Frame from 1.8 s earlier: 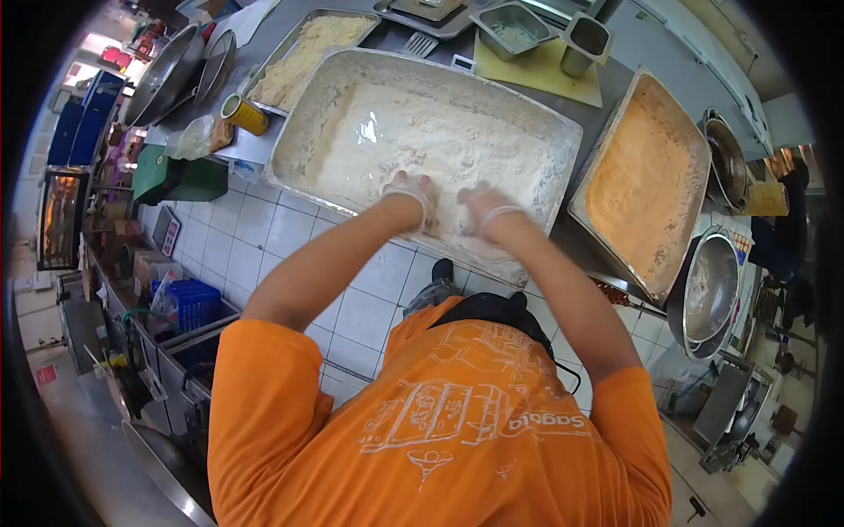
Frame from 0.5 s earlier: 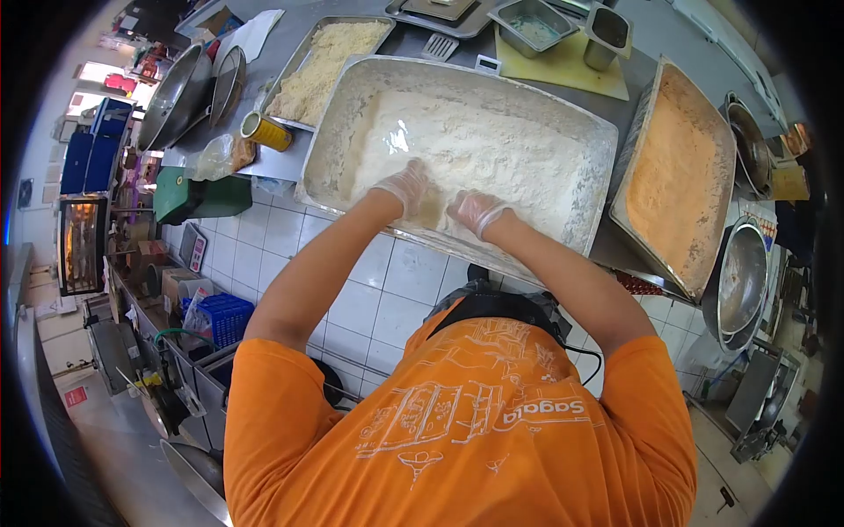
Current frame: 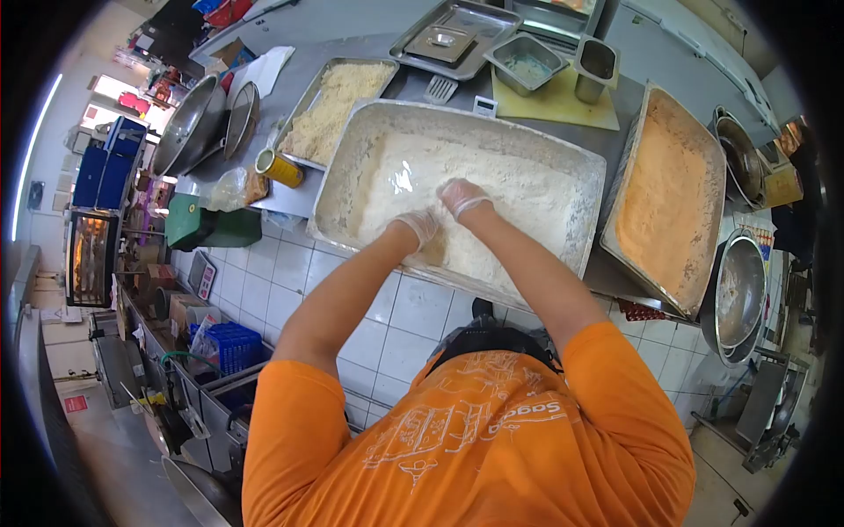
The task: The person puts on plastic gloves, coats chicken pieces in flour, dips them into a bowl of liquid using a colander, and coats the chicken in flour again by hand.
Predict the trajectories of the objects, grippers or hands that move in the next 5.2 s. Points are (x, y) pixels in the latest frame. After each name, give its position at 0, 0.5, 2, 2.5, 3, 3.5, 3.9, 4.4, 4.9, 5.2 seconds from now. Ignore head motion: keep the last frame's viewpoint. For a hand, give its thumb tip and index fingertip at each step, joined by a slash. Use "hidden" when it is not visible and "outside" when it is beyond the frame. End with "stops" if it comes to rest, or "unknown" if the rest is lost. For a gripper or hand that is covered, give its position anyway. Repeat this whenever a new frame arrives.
left hand: (423, 236)/(429, 223) (423, 202)/(419, 196) (396, 228)/(389, 195) (402, 225)/(399, 203) (397, 199)/(393, 190) (487, 126)/(500, 121) (757, 316)/(751, 307) (738, 304)/(738, 297) (741, 296)/(739, 289) (733, 305)/(731, 296)
right hand: (447, 196)/(449, 193) (497, 213)/(498, 213) (754, 321)/(750, 318) (621, 227)/(605, 222) (633, 295)/(618, 289) (711, 333)/(695, 320) (759, 375)/(751, 365) (775, 367)/(770, 359) (768, 340)/(769, 334) (767, 330)/(770, 325)

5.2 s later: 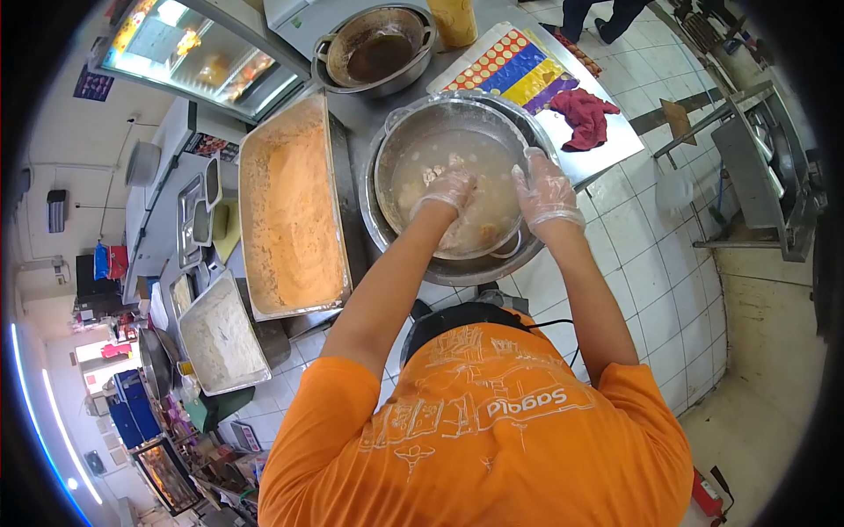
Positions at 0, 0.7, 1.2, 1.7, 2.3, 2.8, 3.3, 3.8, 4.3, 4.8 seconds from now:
metal mesh colander: (451, 178) (454, 178) (453, 178) (452, 178) (457, 178) (459, 177) (464, 131) (475, 131) (471, 129) (459, 93)
batch of chicken pieces: (455, 198) (455, 205) (455, 208) (458, 207) (454, 204) (457, 204) (465, 161) (466, 156) (459, 143) (457, 100)
left hand: (472, 188)/(467, 180) (435, 177)/(430, 174) (428, 184)/(424, 179) (421, 204)/(422, 197) (413, 191)/(409, 184) (393, 179)/(394, 171) (383, 194)/(378, 175) (389, 177)/(390, 160) (353, 200)/(344, 176) (388, 182)/(382, 164)
right hand: (521, 169)/(534, 152) (522, 168)/(536, 159) (520, 169)/(535, 159) (511, 170)/(530, 159) (518, 169)/(531, 154) (520, 166)/(518, 146) (567, 139)/(562, 121) (574, 162)/(570, 152) (572, 168)/(567, 159) (561, 161)/(558, 149)

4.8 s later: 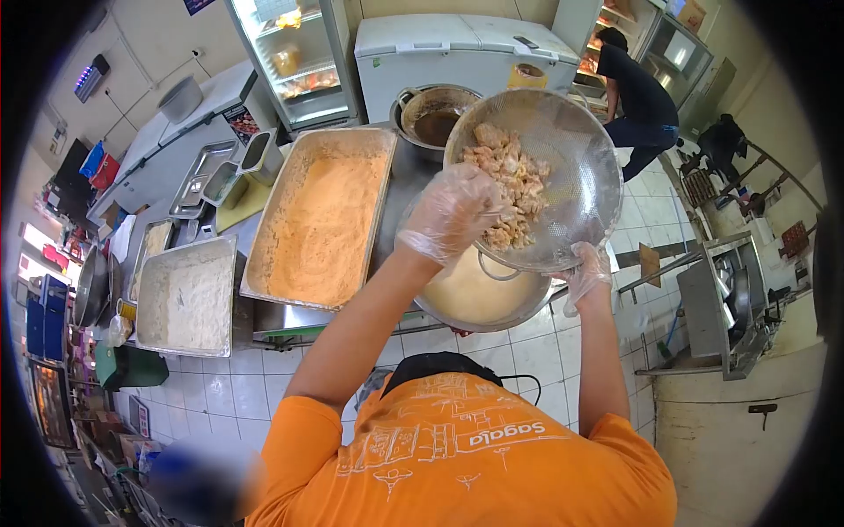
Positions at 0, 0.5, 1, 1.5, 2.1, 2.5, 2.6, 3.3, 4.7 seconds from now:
metal mesh colander: (534, 179) (509, 211) (511, 179) (178, 235) (183, 242) (447, 245) (477, 258) (439, 246) (439, 246)
batch of chicken pieces: (506, 187) (502, 218) (507, 191) (209, 221) (223, 317) (223, 317) (223, 317) (223, 317) (188, 312)
left hand: (491, 208)/(494, 195) (423, 258)/(430, 231) (218, 322)/(220, 308) (122, 303)/(141, 285) (147, 299)/(161, 293) (203, 290)/(199, 288) (201, 291)/(200, 292) (193, 277)/(197, 273) (161, 269)/(180, 280)
right hand: (576, 246)/(574, 239) (563, 269)/(559, 260) (559, 242)/(558, 234) (202, 264)/(188, 238) (195, 276)/(183, 250) (431, 321)/(443, 311) (454, 319)/(466, 306) (303, 272)/(329, 261) (185, 268)/(203, 271)

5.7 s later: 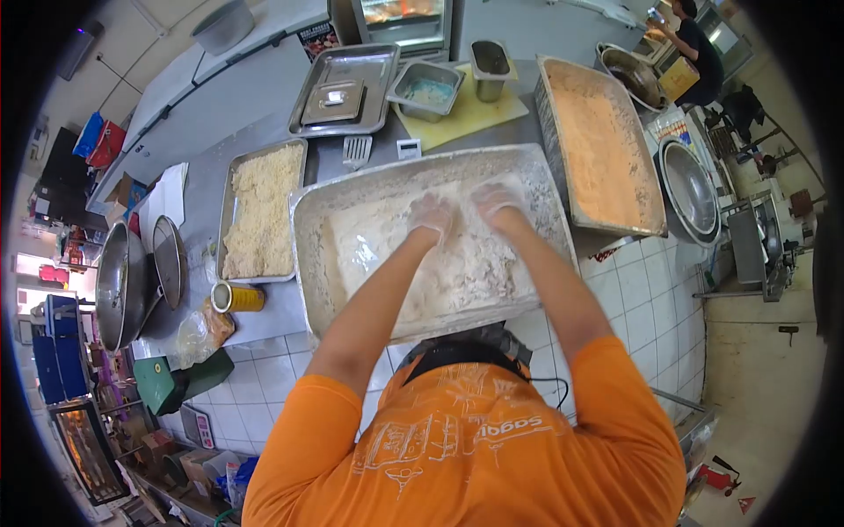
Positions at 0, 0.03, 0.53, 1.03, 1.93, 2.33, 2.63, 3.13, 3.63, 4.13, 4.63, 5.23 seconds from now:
batch of chicken pieces: (475, 266) (473, 264) (475, 271) (470, 249) (475, 267) (463, 262) (456, 268) (456, 262) (444, 266) (440, 276) (447, 258) (443, 261)
left hand: (453, 208)/(442, 200) (455, 205)/(443, 198) (446, 229)/(458, 242) (440, 215)/(439, 220) (454, 222)/(467, 241) (437, 258)/(421, 250) (455, 264)/(437, 263) (436, 260)/(421, 225) (413, 207)/(430, 220) (430, 253)/(424, 256) (427, 242)/(424, 224) (385, 211)/(390, 205)
right hand: (478, 193)/(486, 192) (470, 192)/(477, 191) (488, 231)/(490, 222) (501, 203)/(513, 193) (458, 233)/(470, 223) (475, 237)/(490, 216) (443, 252)/(447, 243) (470, 218)/(484, 200) (418, 203)/(421, 206) (426, 255)/(441, 233) (446, 229)/(463, 190) (404, 212)/(412, 208)

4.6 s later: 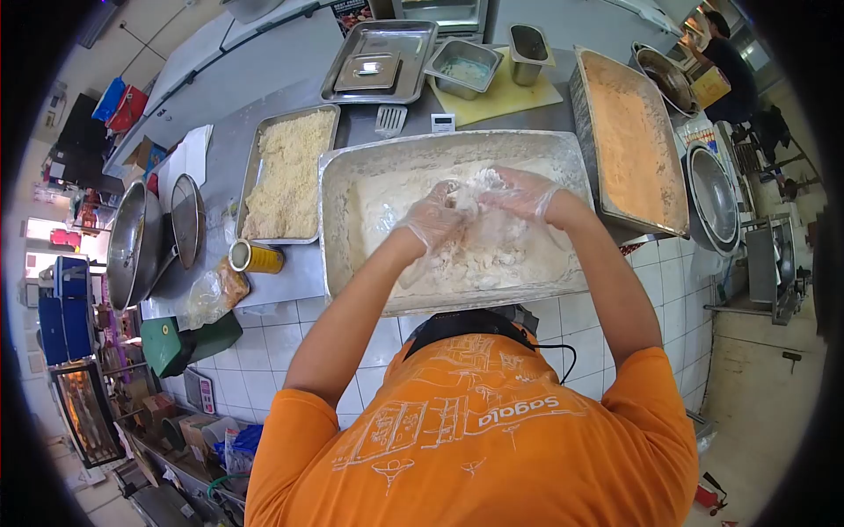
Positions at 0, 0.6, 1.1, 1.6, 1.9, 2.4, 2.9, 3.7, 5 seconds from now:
batch of chicken pieces: (477, 231) (470, 236) (474, 257) (473, 231) (476, 235) (469, 228) (465, 252) (475, 232) (481, 235)
left hand: (460, 212)/(457, 195) (417, 180)/(421, 176) (463, 235)/(443, 215) (449, 222)/(441, 201) (433, 233)/(435, 219) (457, 218)/(438, 174) (451, 230)/(450, 240) (436, 191)/(411, 175) (443, 207)/(427, 190)
right hand: (482, 199)/(499, 165) (438, 181)/(444, 180) (476, 234)/(490, 204) (485, 200)/(497, 175) (508, 177)/(510, 184) (478, 205)/(471, 193) (478, 216)/(500, 212) (512, 178)/(528, 174) (502, 214)/(497, 188)

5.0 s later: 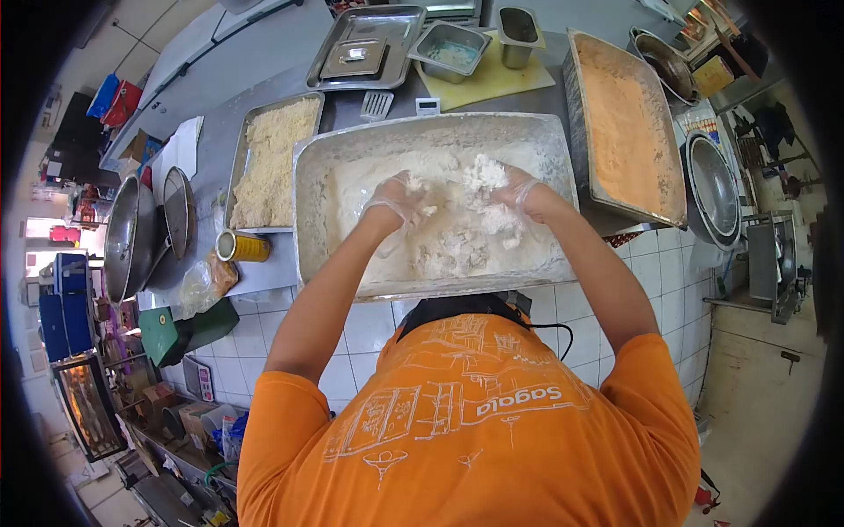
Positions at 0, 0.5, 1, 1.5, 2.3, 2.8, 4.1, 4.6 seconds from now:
batch of chicken pieces: (462, 221) (444, 219) (441, 219) (447, 217) (442, 220) (437, 206) (448, 234) (447, 232)
left hand: (423, 193)/(408, 176) (419, 254)/(422, 235) (407, 211)/(405, 186) (426, 187)/(408, 171) (407, 198)/(397, 183) (432, 196)/(415, 168) (443, 227)/(426, 216) (425, 221)/(404, 181)
right hand: (481, 200)/(478, 173) (468, 225)/(475, 216) (463, 215)/(470, 183) (461, 179)/(466, 172) (460, 192)/(467, 156) (430, 192)/(436, 168) (433, 221)/(455, 192) (478, 215)/(476, 170)

